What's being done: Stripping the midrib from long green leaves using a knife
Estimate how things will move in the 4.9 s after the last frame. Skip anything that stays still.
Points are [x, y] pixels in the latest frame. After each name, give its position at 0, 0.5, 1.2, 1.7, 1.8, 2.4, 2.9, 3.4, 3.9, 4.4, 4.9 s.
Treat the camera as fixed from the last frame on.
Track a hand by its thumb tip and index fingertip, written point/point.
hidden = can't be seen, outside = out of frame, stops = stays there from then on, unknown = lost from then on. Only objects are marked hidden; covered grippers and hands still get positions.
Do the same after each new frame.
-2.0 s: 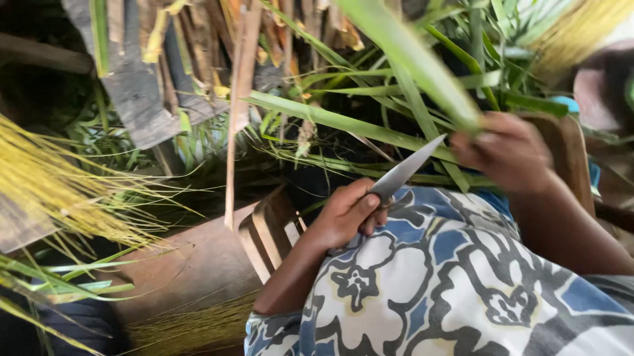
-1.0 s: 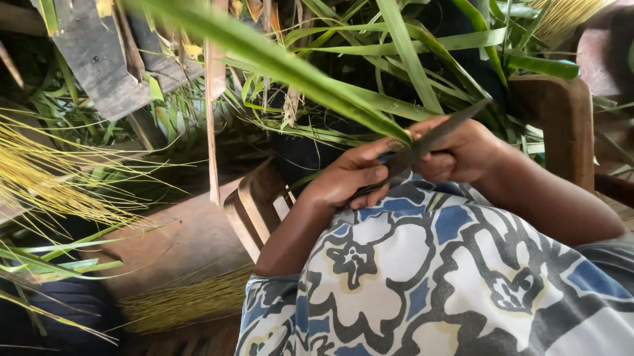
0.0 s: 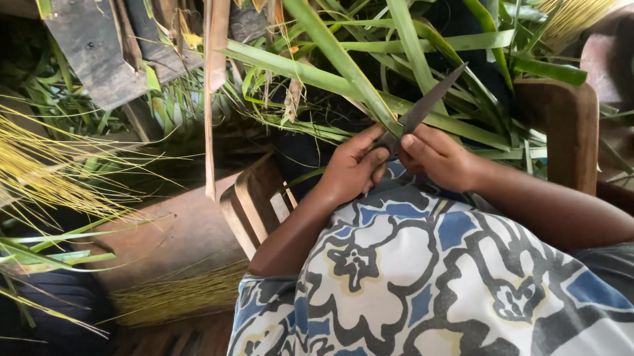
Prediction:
pointed steel knife: [414, 117] [411, 118] [415, 137] [390, 96] [388, 95] [385, 93] [363, 80] [399, 103] [391, 99] [404, 107] [404, 108]
long green leaf with yellow midrib: [347, 67] [340, 68] [365, 71] [356, 75] [353, 75] [341, 77] [334, 82] [345, 84] [343, 89] [350, 92] [355, 84]
left hand: [384, 152]/[387, 121] [382, 150]/[388, 121] [380, 169]/[398, 135] [364, 144]/[367, 103] [365, 146]/[366, 103] [363, 144]/[364, 105] [348, 133]/[345, 93] [376, 149]/[377, 108] [368, 146]/[369, 109] [376, 154]/[380, 114] [377, 153]/[380, 115]
right hand: [407, 139]/[399, 163] [402, 134]/[413, 169] [421, 141]/[433, 156] [406, 138]/[424, 159] [404, 137]/[409, 164] [403, 136]/[414, 150] [422, 135]/[440, 146] [413, 134]/[415, 144] [413, 140]/[422, 146] [410, 136]/[421, 157] [409, 137]/[413, 155]

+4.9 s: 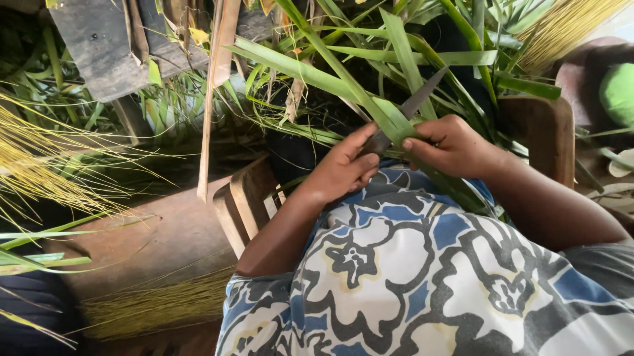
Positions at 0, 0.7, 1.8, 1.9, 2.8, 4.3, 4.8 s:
pointed steel knife: [401, 115] [377, 105] [367, 103] [353, 94] [315, 81] [358, 111] [394, 128]
long green leaf with yellow midrib: [357, 89] [347, 93] [343, 93] [341, 92] [336, 93] [359, 60] [343, 97]
left hand: [374, 157]/[378, 120] [358, 147]/[357, 107] [353, 140]/[350, 101] [343, 133]/[337, 95] [316, 116]/[298, 79] [347, 138]/[355, 111] [376, 153]/[389, 115]
right hand: [407, 142]/[410, 159] [409, 143]/[410, 152] [409, 137]/[411, 150] [410, 136]/[411, 149] [421, 137]/[430, 145] [422, 106]/[431, 106] [394, 123]/[400, 121]

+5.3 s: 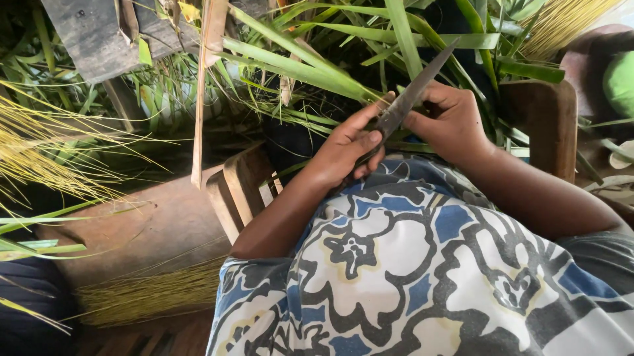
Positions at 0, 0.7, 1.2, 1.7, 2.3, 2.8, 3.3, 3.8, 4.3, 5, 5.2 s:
pointed steel knife: [396, 114] [346, 84] [303, 65] [279, 59] [236, 57] [375, 96] [366, 91] [388, 103] [385, 105] [331, 76] [340, 72]
long green leaf with yellow midrib: [347, 83] [332, 73] [329, 79] [351, 73] outside [388, 19] [398, 60] [372, 76] [381, 74] [352, 86] [356, 88]
left hand: [380, 135]/[389, 97] [339, 110]/[335, 74] [301, 94]/[288, 59] [284, 89]/[269, 57] [254, 82]/[226, 47] [367, 124]/[364, 74] [361, 122]/[358, 77] [373, 131]/[381, 102] [367, 130]/[375, 89] [327, 102]/[319, 64] [335, 107]/[330, 66]
right hand: [391, 106]/[394, 101] [392, 119]/[402, 113] [401, 129]/[409, 122] [440, 106]/[441, 108] [456, 70]/[454, 80] [408, 100]/[415, 97] [401, 103]/[410, 98] [398, 119]/[404, 113] [395, 121]/[400, 114] [393, 126]/[394, 115] [394, 127]/[395, 116]

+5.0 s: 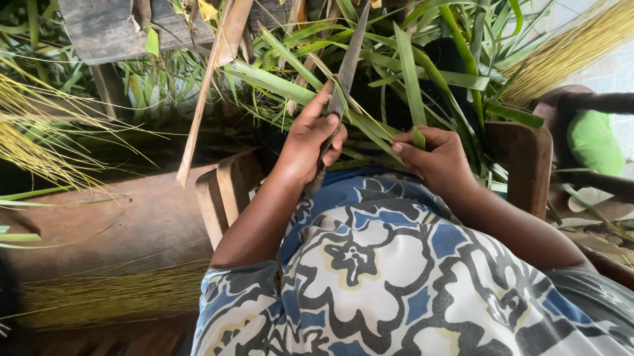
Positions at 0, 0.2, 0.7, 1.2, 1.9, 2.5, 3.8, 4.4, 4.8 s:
pointed steel knife: [341, 94] [350, 92] [340, 88] [262, 66] [394, 128] [360, 108] [357, 110] [313, 89] [277, 73]
long green leaf with yellow midrib: [359, 107] [362, 109] [358, 106] [329, 98] [349, 66] [343, 72] [342, 80] [342, 95] [342, 95]
left hand: [335, 118]/[330, 81] [342, 124]/[340, 85] [330, 123]/[326, 76] [271, 93]/[248, 47] [372, 155]/[380, 115] [348, 132]/[354, 90] [345, 135]/[349, 93] [312, 113]/[309, 69] [281, 95]/[267, 54]
right hand: [393, 149]/[395, 139] [394, 150]/[395, 140] [392, 152]/[392, 140] [393, 157]/[393, 155] [399, 139]/[402, 135] [393, 146]/[396, 138] [397, 142]/[403, 141] [392, 150]/[401, 156] [395, 148]/[397, 154]

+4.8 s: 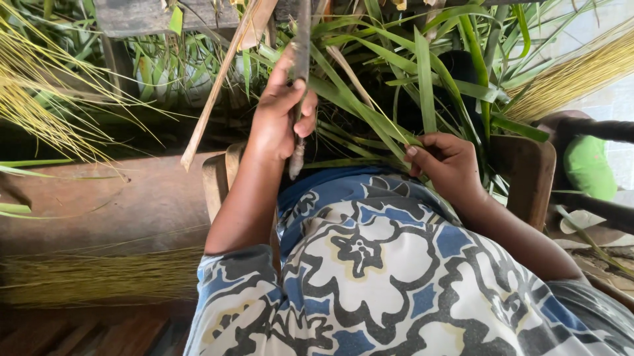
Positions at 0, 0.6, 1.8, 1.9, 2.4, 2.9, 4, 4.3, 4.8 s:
pointed steel knife: [301, 64] [348, 88] [325, 80] [325, 79] [349, 92] [340, 86] [364, 102] [345, 90] [399, 131]
long green leaf with yellow midrib: [362, 94] [392, 87] [368, 109] [370, 108] [378, 105] [372, 107] [377, 99] [365, 96] [359, 76]
left hand: [303, 86]/[293, 45] [341, 113]/[347, 82] [321, 102]/[321, 58] [322, 102]/[319, 58] [338, 119]/[348, 78] [332, 113]/[335, 66] [354, 129]/[363, 85] [342, 113]/[345, 71] [381, 151]/[395, 113]
right hand: [408, 150]/[409, 157] [418, 138]/[422, 138] [417, 152]/[408, 154] [417, 152]/[408, 154] [418, 144]/[411, 148] [419, 147]/[413, 152] [434, 114]/[443, 83] [407, 140]/[403, 139] [409, 138]/[406, 139]

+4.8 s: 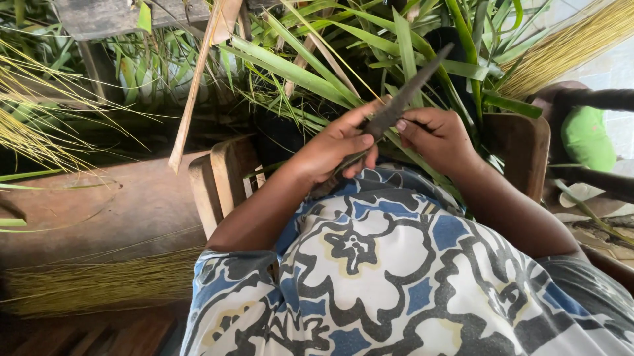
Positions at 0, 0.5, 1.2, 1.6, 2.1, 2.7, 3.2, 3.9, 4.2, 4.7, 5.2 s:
pointed steel knife: [386, 117] [299, 65] [393, 123] [391, 121] [369, 103] [393, 123] [349, 85] [327, 75] [382, 113] [364, 98] [391, 118]
long green leaf with yellow midrib: [342, 61] [345, 81] [346, 65] [346, 65] [348, 71] [360, 63] [355, 69] [353, 74] [348, 64] [347, 67] [352, 62]
left hand: [369, 139]/[382, 98] [298, 79]/[295, 40] [381, 142]/[396, 101] [378, 142]/[388, 97] [359, 119]/[366, 80] [378, 145]/[390, 102] [345, 109]/[344, 64] [326, 99]/[322, 52] [367, 132]/[378, 96] [357, 119]/[362, 78] [377, 140]/[385, 100]

